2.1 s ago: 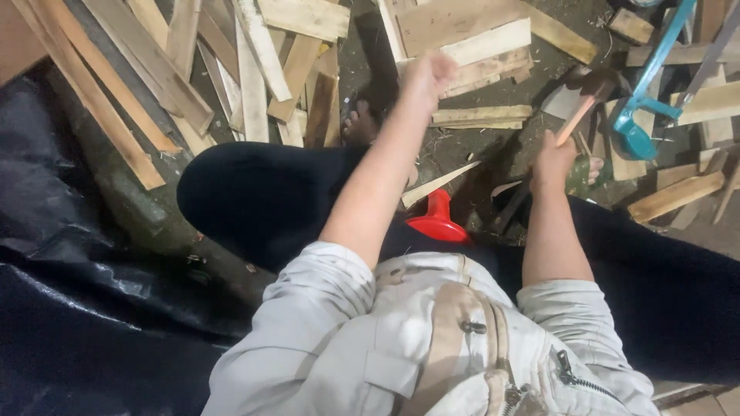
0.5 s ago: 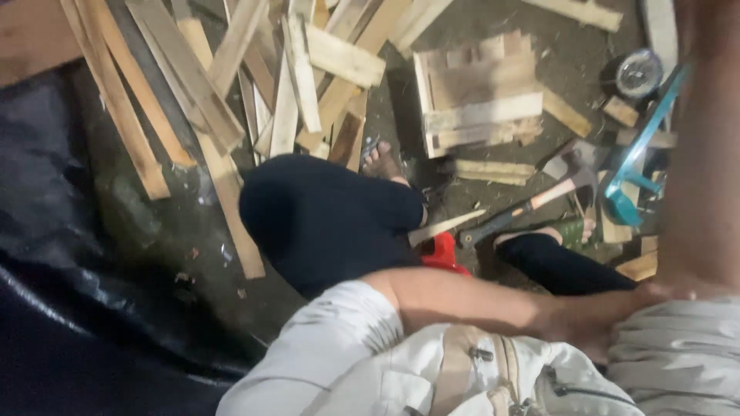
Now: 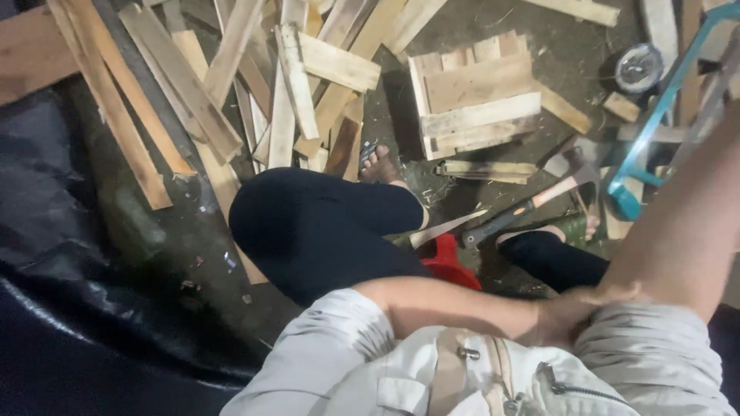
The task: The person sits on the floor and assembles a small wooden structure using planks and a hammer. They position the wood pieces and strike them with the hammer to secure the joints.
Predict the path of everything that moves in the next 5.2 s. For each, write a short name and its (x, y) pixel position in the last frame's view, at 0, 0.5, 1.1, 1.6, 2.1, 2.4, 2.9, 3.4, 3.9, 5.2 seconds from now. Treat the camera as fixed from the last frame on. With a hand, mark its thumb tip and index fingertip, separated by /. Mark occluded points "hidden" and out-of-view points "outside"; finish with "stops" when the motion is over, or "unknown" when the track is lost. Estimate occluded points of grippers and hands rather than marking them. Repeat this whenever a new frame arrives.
claw hammer: (548, 194) (548, 194) (548, 194) (548, 194) (548, 194) (548, 194) (548, 194) (546, 197) (548, 179) (478, 179)
small wooden slat structure: (475, 95) (475, 95) (475, 95) (475, 95) (475, 95) (478, 126) (480, 127) (477, 125) (465, 127) (462, 126)
left hand: (631, 290)/(646, 314) (646, 327)/(665, 337) (446, 89)/(448, 84) (441, 83)/(436, 78) (434, 138)/(432, 133) (446, 140)/(442, 137) (447, 141)/(441, 144) (443, 144)/(440, 142) (440, 140)/(433, 144) (446, 141)/(439, 143)

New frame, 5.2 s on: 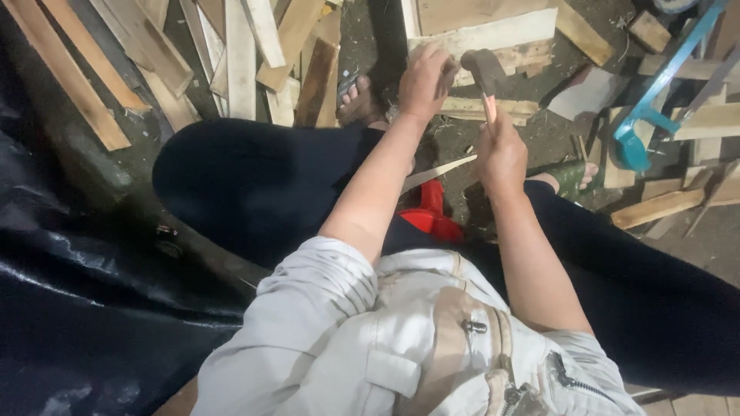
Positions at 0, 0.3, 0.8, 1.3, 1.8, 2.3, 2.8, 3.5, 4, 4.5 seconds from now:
claw hammer: (490, 110) (514, 103) (561, 90) (560, 92) (563, 96) (484, 107) (481, 105) (564, 92) (551, 97) (490, 108)
left hand: (456, 67)/(448, 69) (446, 76)/(443, 56) (440, 80)/(443, 57) stops
right hand: (484, 134)/(493, 105) (506, 125)/(515, 112) (545, 110)/(556, 98) (543, 116)/(554, 106) (549, 119)/(560, 100) (481, 131)/(487, 110) (480, 128)/(488, 107) (548, 108)/(554, 98) (537, 115)/(548, 102) (485, 133)/(493, 103)

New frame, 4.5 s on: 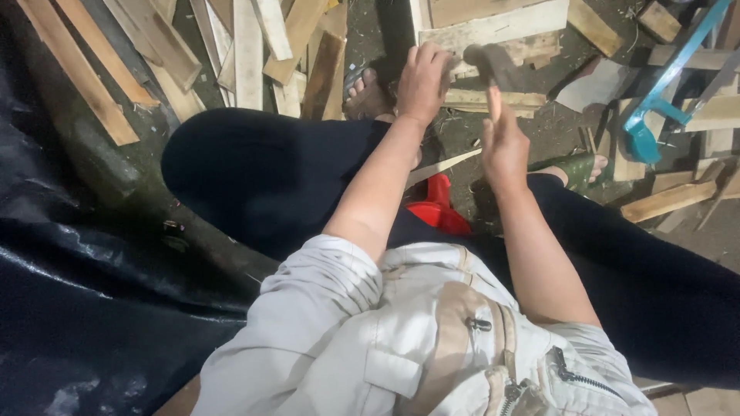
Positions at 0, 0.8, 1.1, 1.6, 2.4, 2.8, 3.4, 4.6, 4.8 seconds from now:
claw hammer: (494, 102) (487, 106) (510, 101) (533, 95) (514, 99) (505, 100) (500, 102) stops
left hand: (441, 78)/(450, 59) (443, 80)/(452, 59) (450, 76)/(453, 60) (449, 81)/(451, 63) (443, 78)/(452, 59) (454, 76)/(450, 56) (458, 61)/(460, 54) stops
right hand: (489, 127)/(497, 97) (483, 127)/(490, 107) (498, 124)/(510, 95) (519, 115)/(537, 88) (504, 118)/(514, 102) (496, 123)/(503, 107) (492, 124)/(505, 106) stops

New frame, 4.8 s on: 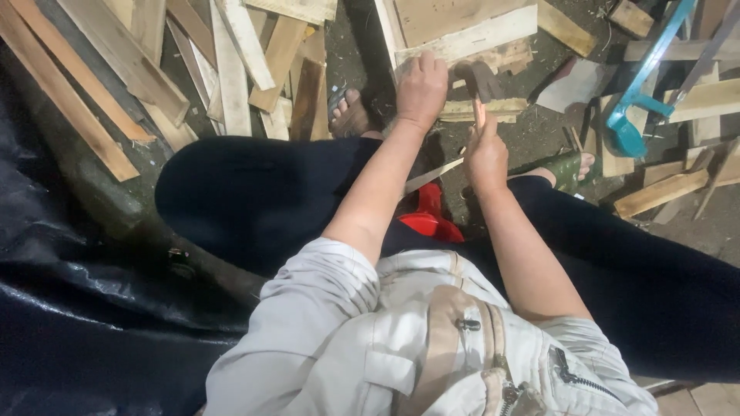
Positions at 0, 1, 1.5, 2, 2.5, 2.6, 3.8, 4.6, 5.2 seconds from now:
claw hammer: (479, 112) (479, 114) (479, 111) (490, 105) (512, 98) (486, 107) (554, 105) (550, 104) (546, 91)
left hand: (435, 70)/(434, 68) (412, 100)/(407, 95) (410, 98)/(412, 88) (414, 98)/(414, 84) (412, 94)/(413, 81) (414, 97)/(413, 83) (425, 87)/(425, 93) (424, 92)/(425, 77) (420, 91)/(424, 78)
right hand: (473, 134)/(485, 111) (469, 129)/(476, 123) (473, 128)/(465, 125) (487, 118)/(478, 121) (505, 109)/(498, 117) (484, 118)/(479, 122) (547, 108)/(542, 105) (542, 108)/(537, 107) (534, 108)/(538, 109)

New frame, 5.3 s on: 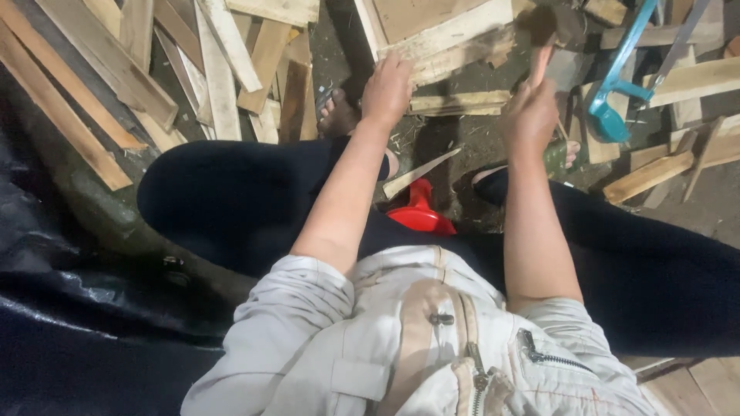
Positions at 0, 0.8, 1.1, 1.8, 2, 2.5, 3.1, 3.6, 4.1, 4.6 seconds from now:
claw hammer: (538, 72) (525, 74) (556, 59) (520, 65) (524, 61) (527, 68) (502, 94) (509, 101) stops
wide brown wooden board: (430, 15) (430, 15) (430, 15) (430, 15) (430, 15) (430, 15) (445, 15) (469, 9) (458, 6) (457, 4)
left hand: (404, 85)/(408, 70) (404, 84)/(407, 72) (404, 81)/(407, 70) (403, 79)/(406, 70) (403, 82)/(407, 73) (405, 80)/(405, 69) (423, 36)/(429, 25) outside (469, 39)/(466, 36) (465, 13)/outside
right hand: (523, 91)/(528, 93) (515, 93)/(519, 89) (542, 68)/(551, 57) (510, 86)/(514, 85) (514, 83)/(517, 85) (514, 84)/(518, 80) (491, 107)/(497, 109) (495, 114)/(501, 117) stops

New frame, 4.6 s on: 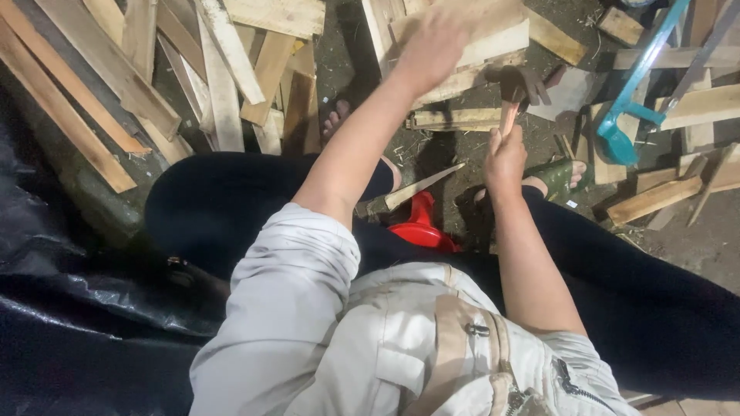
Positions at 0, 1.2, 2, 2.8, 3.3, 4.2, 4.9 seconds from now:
claw hammer: (508, 120) (481, 110) (457, 122) (458, 121) (476, 113) (489, 117) (485, 114)
small wooden slat structure: (453, 52) (453, 52) (445, 54) (446, 55) (446, 54) (442, 56) (428, 39)
wide brown wooden board: (460, 23) (444, 36) stops
left hand: (468, 33)/(452, 10) (400, 66)/(399, 65) (403, 95)/(407, 84) (405, 97)/(412, 85) (410, 88)/(408, 84) (407, 96)/(406, 88) (407, 106)/(401, 102)
right hand: (497, 133)/(500, 135) (473, 127)/(483, 123) (452, 138)/(459, 117) (454, 135)/(463, 122) (466, 123)/(466, 116) (475, 123)/(473, 130) (478, 114)/(471, 127)

